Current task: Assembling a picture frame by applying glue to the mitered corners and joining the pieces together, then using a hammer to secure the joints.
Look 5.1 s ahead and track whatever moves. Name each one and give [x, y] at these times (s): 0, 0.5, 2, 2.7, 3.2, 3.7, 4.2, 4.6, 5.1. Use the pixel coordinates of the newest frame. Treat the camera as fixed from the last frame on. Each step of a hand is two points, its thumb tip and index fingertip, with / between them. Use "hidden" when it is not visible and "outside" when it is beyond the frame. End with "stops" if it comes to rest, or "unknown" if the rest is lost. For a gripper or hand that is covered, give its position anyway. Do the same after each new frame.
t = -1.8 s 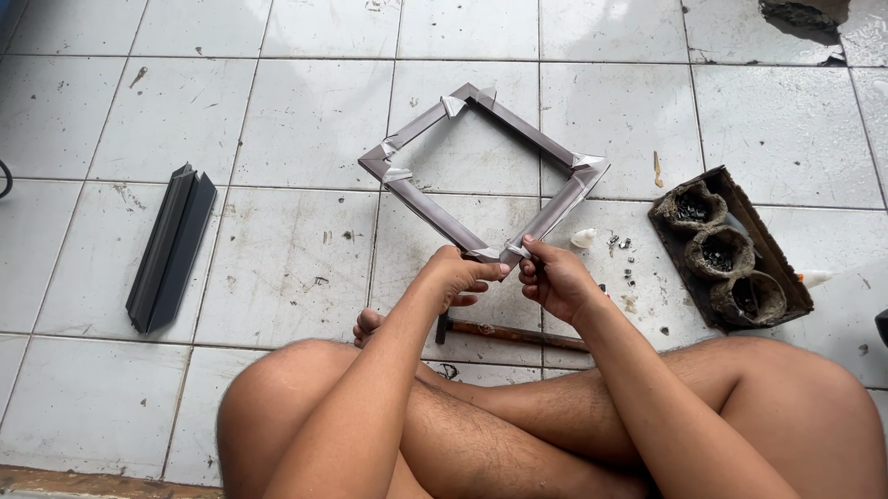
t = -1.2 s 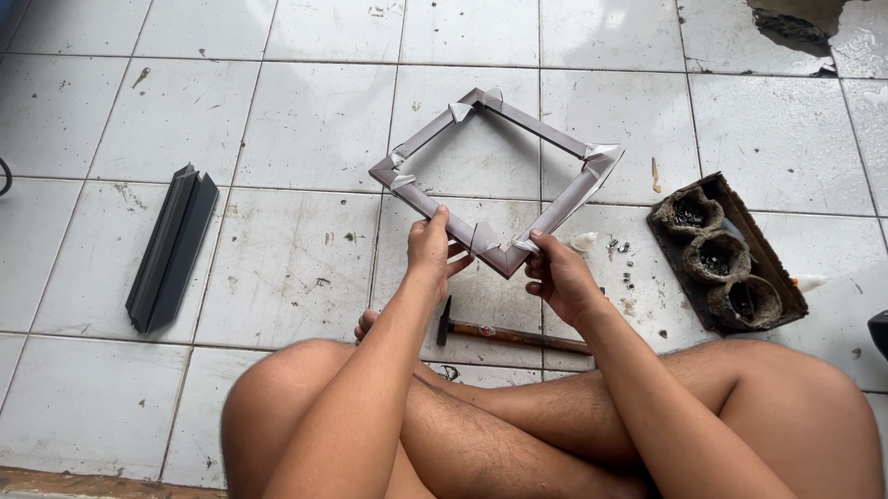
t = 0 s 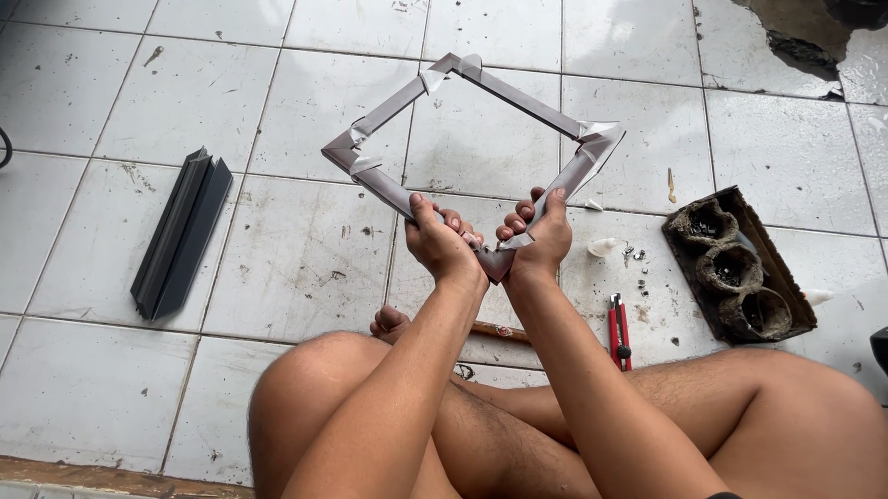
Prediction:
square picture frame: [473, 158] [514, 110] [456, 180] stops
small white glue bottle: [601, 248] [601, 248] [601, 248] [601, 248] [597, 243] [510, 319] stops
left hand: [415, 195]/[434, 208] [440, 174]/[457, 191] [430, 196]/[440, 211] [423, 194]/[437, 202] stops
right hand: [559, 190]/[537, 192] [602, 166]/[568, 169] [543, 214]/[521, 210] [592, 273]/[609, 272] [584, 245]/[598, 246] [500, 328]/[506, 341] [498, 320]/[504, 334] stops

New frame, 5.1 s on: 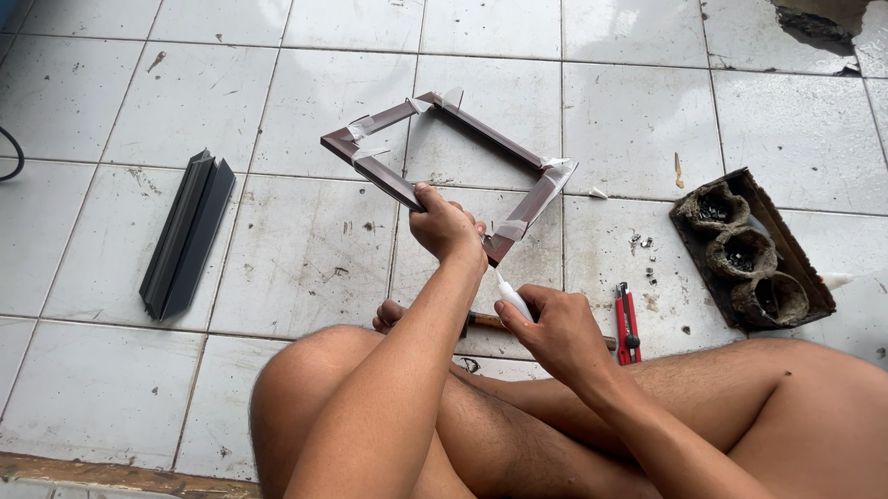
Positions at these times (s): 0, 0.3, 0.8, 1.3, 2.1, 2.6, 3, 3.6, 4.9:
square picture frame: [451, 168] [451, 167] [451, 168] [451, 168] [450, 167] [452, 168] [454, 168] [453, 166] [474, 148]
small white glue bottle: [513, 299] [513, 299] [515, 297] [514, 297] [514, 297] [579, 244] [589, 242] stops
right hand: [502, 302]/[512, 316] [503, 302]/[512, 314] [504, 300]/[513, 314] [506, 301]/[515, 313] [506, 301]/[513, 309] [573, 251]/[583, 244] [585, 249]/[596, 236] [532, 186]/[506, 199] [556, 164]/[540, 169]

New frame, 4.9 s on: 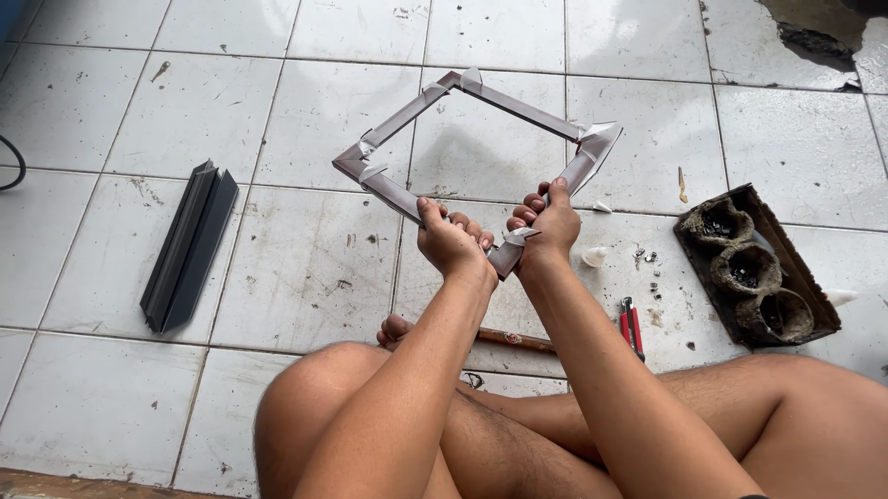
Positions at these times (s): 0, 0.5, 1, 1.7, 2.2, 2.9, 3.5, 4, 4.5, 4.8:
square picture frame: [477, 165] [487, 153] [497, 142] [495, 158] [489, 159] [489, 156] [489, 150] stops
right hand: [559, 181]/[543, 186] [572, 178]/[554, 184] [585, 176]/[565, 183] [580, 181]/[560, 186] stops

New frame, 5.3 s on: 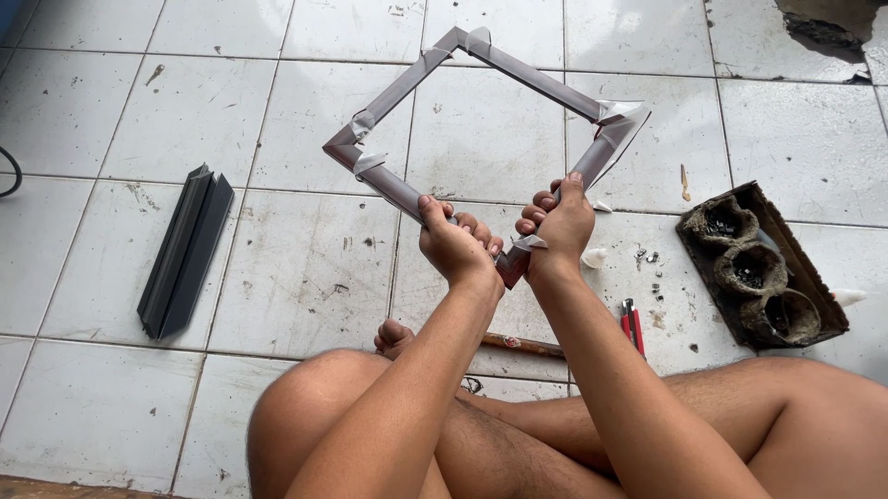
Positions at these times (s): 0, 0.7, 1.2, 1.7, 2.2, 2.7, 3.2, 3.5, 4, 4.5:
square picture frame: [486, 146] [483, 174] [494, 139] [509, 108] [552, 122] [574, 88] [445, 118] [434, 125] [450, 163] [454, 170]
left hand: [424, 198]/[450, 211] [428, 208]/[452, 220] [406, 182]/[450, 198] [409, 167]/[461, 193] [425, 147]/[458, 181] [420, 126]/[462, 128] [428, 160]/[440, 168] [418, 165]/[430, 172] [438, 210]/[439, 219] [453, 225]/[424, 242]
right hand: [575, 176]/[556, 184] [571, 189]/[551, 194] [607, 190]/[543, 187] [533, 247]/[512, 223] [674, 180]/[626, 173] [579, 196]/[579, 193] [537, 214]/[576, 169] [453, 291]/[465, 241] [529, 308]/[539, 327] [664, 277]/[664, 271]

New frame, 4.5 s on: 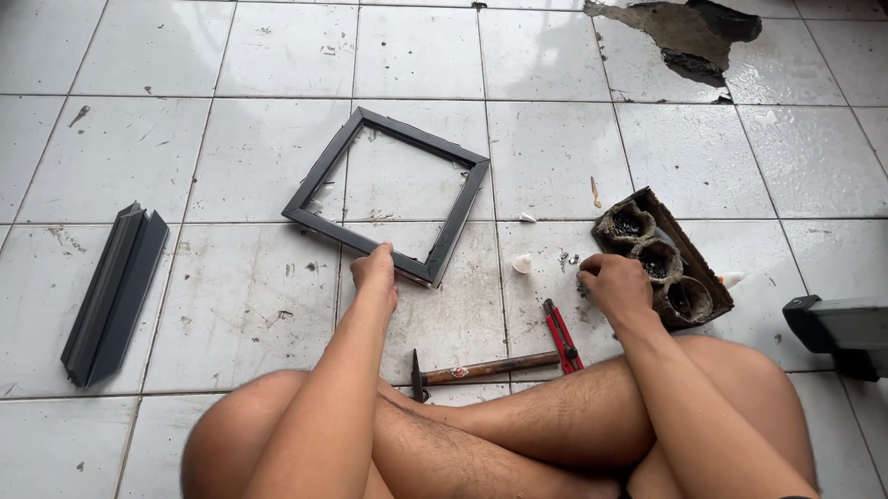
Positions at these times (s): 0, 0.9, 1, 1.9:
left hand: [392, 243]/[367, 262] [400, 319]/[402, 317] [400, 324]/[402, 328] [396, 323]/[401, 329]
right hand: [585, 275]/[585, 269] [429, 273]/[419, 263] [425, 269]/[413, 260] [434, 265]/[429, 244]

